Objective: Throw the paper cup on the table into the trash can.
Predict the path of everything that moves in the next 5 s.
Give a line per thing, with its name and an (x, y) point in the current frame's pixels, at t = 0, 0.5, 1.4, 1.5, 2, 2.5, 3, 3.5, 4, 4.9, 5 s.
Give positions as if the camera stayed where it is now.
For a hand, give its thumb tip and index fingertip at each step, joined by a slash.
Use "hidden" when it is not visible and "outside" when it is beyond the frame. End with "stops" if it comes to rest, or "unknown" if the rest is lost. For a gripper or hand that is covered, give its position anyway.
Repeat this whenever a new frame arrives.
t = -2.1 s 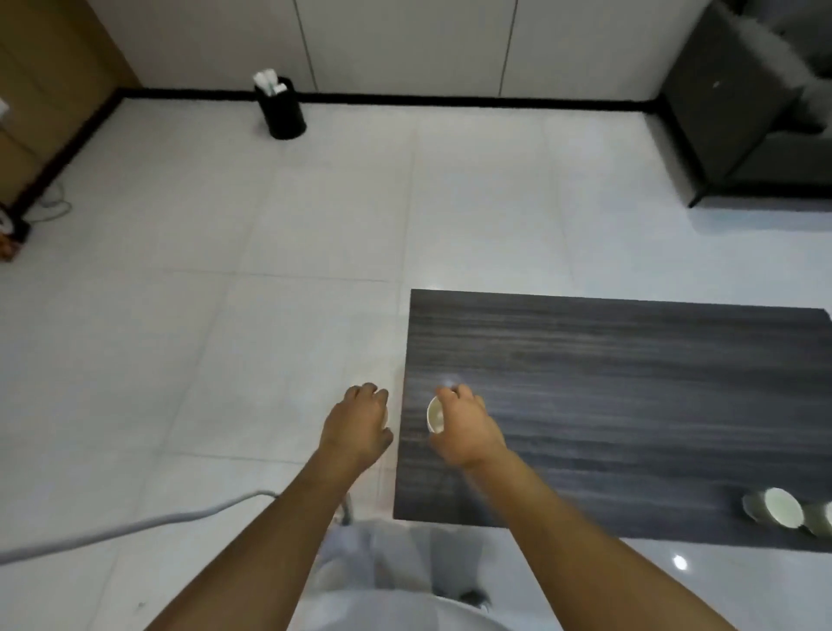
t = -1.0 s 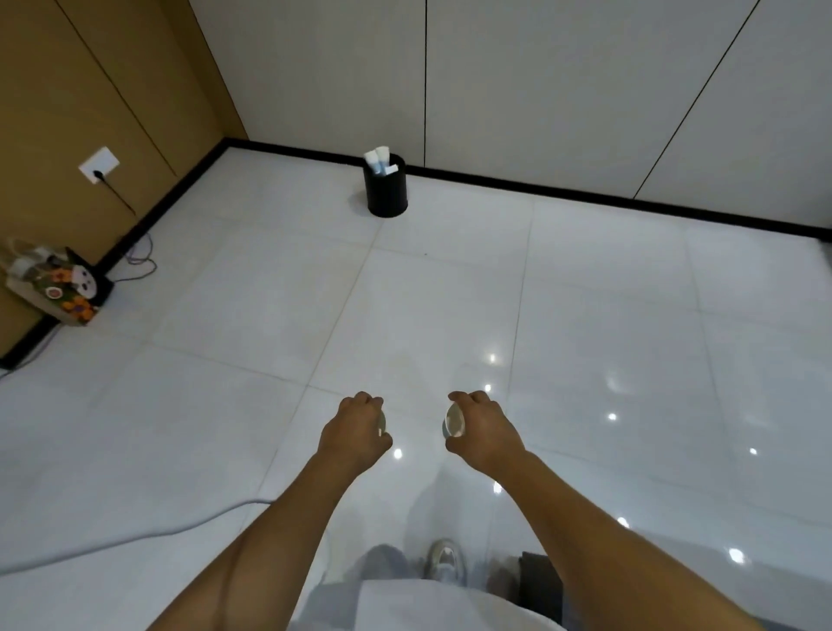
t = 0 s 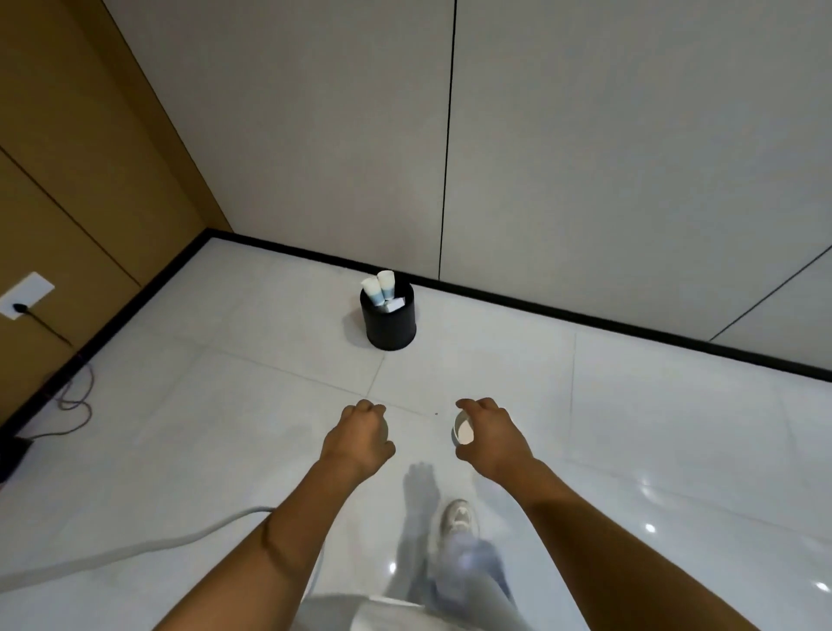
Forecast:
white paper cup: (383, 428) (383, 289) (356, 213) (356, 218) (368, 260) (376, 281) (377, 282) (368, 267) hidden hidden hidden
white paper cup: (464, 428) (448, 271) (391, 201) (388, 207) (384, 257) (386, 279) (386, 285) (381, 266) hidden hidden hidden
left hand: (387, 437)/(381, 406) (392, 290)/(380, 278) (359, 208)/(345, 210) (359, 214)/(345, 216) (372, 257)/(360, 258) (380, 281)/(368, 278) (382, 280)/(370, 279) (375, 269)/(363, 268) (359, 215)/(344, 221) (417, 377)/(410, 408) (429, 418)/(425, 453)
right hand: (459, 447)/(457, 399) (446, 280)/(443, 257) (390, 204)/(387, 195) (386, 210)/(383, 202) (384, 260)/(381, 253) (385, 283)/(380, 276) (387, 290)/(379, 282) (388, 270)/(380, 261) (364, 211)/(346, 209) (387, 357)/(365, 386) (402, 400)/(379, 436)

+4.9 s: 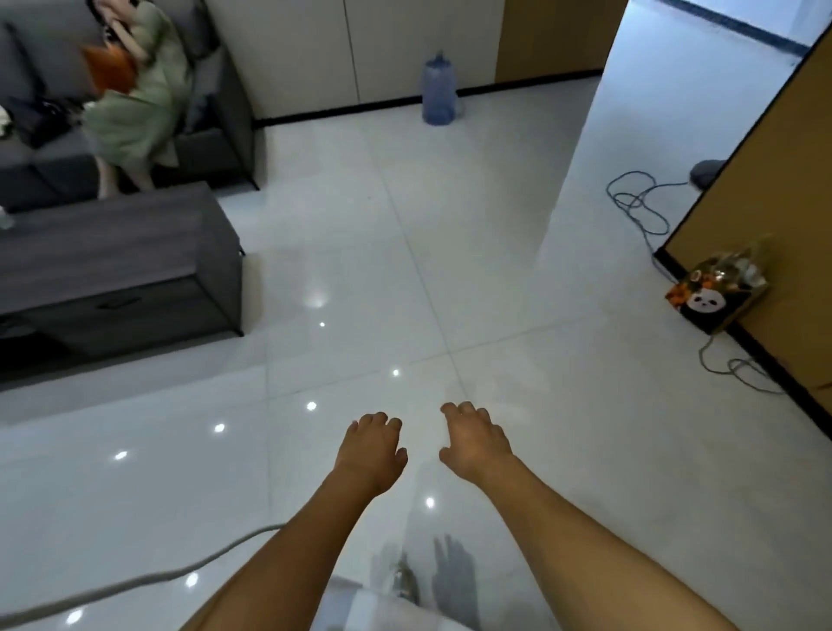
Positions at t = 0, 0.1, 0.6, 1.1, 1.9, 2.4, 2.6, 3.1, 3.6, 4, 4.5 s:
left hand: (404, 443)/(396, 419) (371, 412)/(363, 393) (350, 273)/(342, 269) (316, 187)/(309, 186) (253, 104)/(245, 108) (190, 93)/(183, 99) (157, 85)/(151, 92) (94, 88)/(85, 97) (21, 108)/(17, 119) outside outside
right hand: (447, 446)/(446, 408) (404, 414)/(404, 378) (383, 268)/(381, 251) (343, 181)/(340, 173) (277, 100)/(270, 96) (210, 86)/(200, 86) (176, 79)/(165, 80) (108, 81)/(94, 85) (30, 98)/(16, 105) outside outside

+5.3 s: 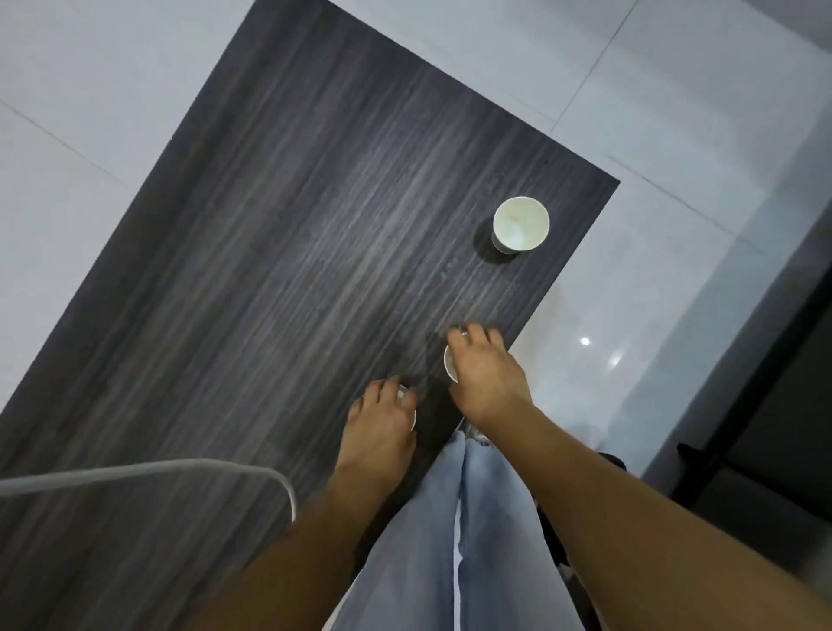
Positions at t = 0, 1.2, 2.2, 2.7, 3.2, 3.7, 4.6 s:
white paper cup: (406, 407) outside outside outside outside outside outside
white paper cup: (455, 362) outside outside outside outside outside outside
left hand: (414, 419)/(416, 378) outside outside outside outside outside outside
right hand: (457, 378)/(448, 331) outside outside outside outside outside outside

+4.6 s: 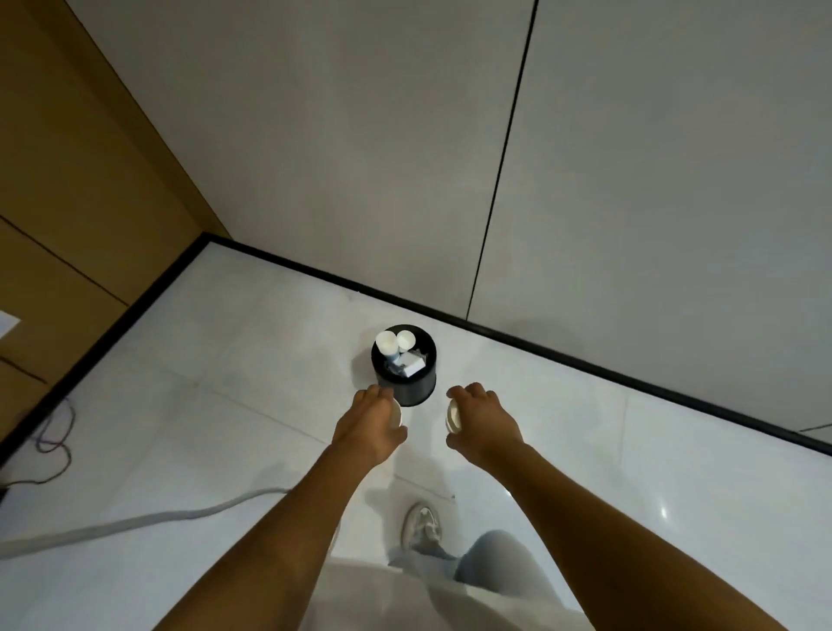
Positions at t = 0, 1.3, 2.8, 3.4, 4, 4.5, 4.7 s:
white paper cup: (394, 414) (384, 311) hidden (415, 295) hidden hidden hidden
white paper cup: (454, 416) (407, 321) hidden (426, 282) hidden hidden hidden
left hand: (406, 420)/(390, 387) (393, 324)/(379, 316) (365, 312)/(344, 312) (427, 399)/(408, 423) outside outside outside
right hand: (451, 434)/(450, 391) (407, 332)/(406, 316) (376, 309)/(358, 296) (425, 379)/(386, 394) outside outside outside

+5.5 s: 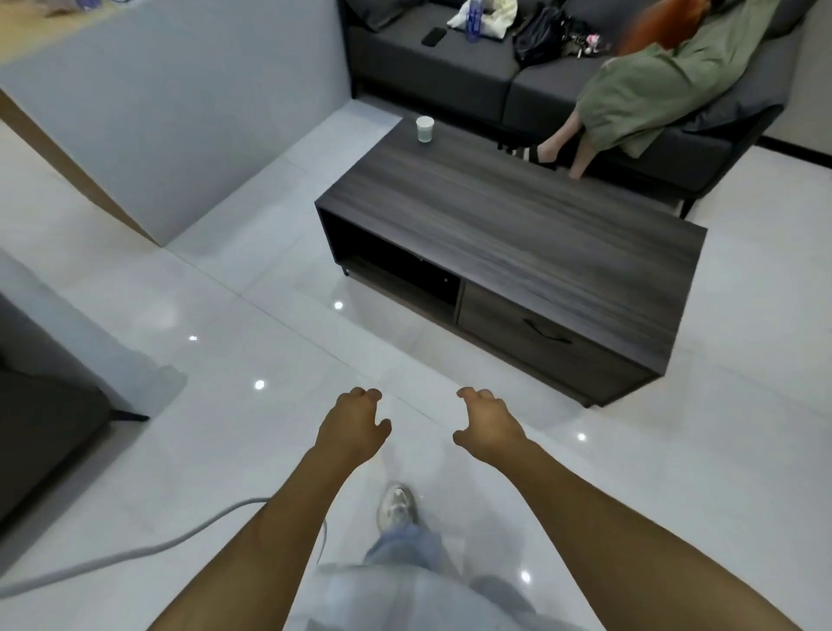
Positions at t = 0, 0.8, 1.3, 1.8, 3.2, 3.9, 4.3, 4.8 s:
white paper cup: (425, 129) (425, 129) (425, 129) (425, 129) (400, 136) (392, 215) (385, 404) outside
left hand: (387, 415)/(375, 388) (345, 170)/(343, 165) (341, 111)/(344, 109) (370, 109)/(373, 109) (379, 129)/(386, 128) (387, 182)/(406, 187) (412, 350)/(440, 363) outside
right hand: (461, 432)/(461, 391) (385, 187)/(391, 175) (370, 125)/(381, 117) (394, 112)/(405, 108) (393, 137)/(406, 132) (382, 207)/(410, 214) (376, 390)/(410, 415) outside

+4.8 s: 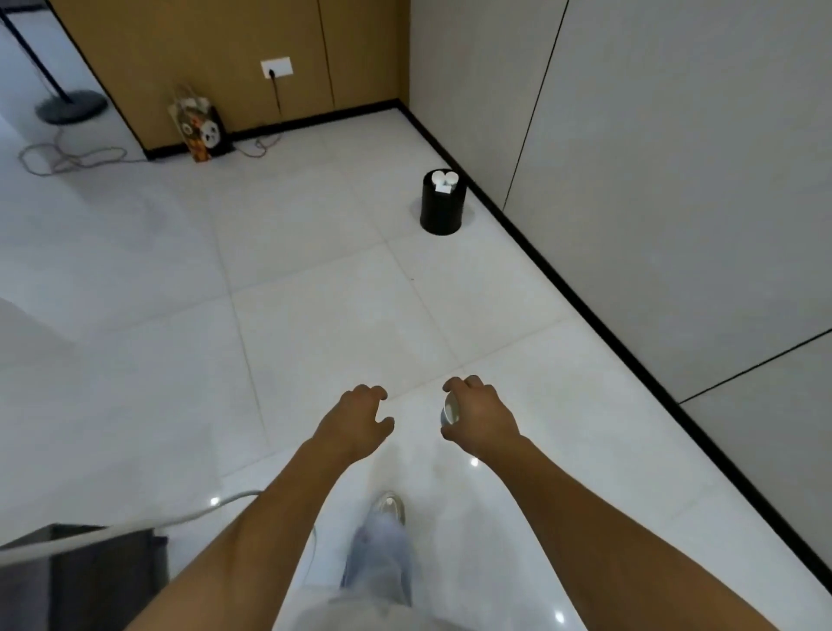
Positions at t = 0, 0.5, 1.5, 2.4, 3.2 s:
white paper cup: (451, 410) (476, 247) (489, 93) (459, 125) (439, 174)
left hand: (392, 412)/(384, 387) (427, 239)/(421, 229) (455, 89)/(450, 89) (434, 125)/(429, 126) (425, 173)/(421, 174)
right hand: (446, 425)/(447, 384) (471, 255)/(475, 234) (486, 96)/(488, 88) (457, 128)/(457, 123) (435, 177)/(436, 171)

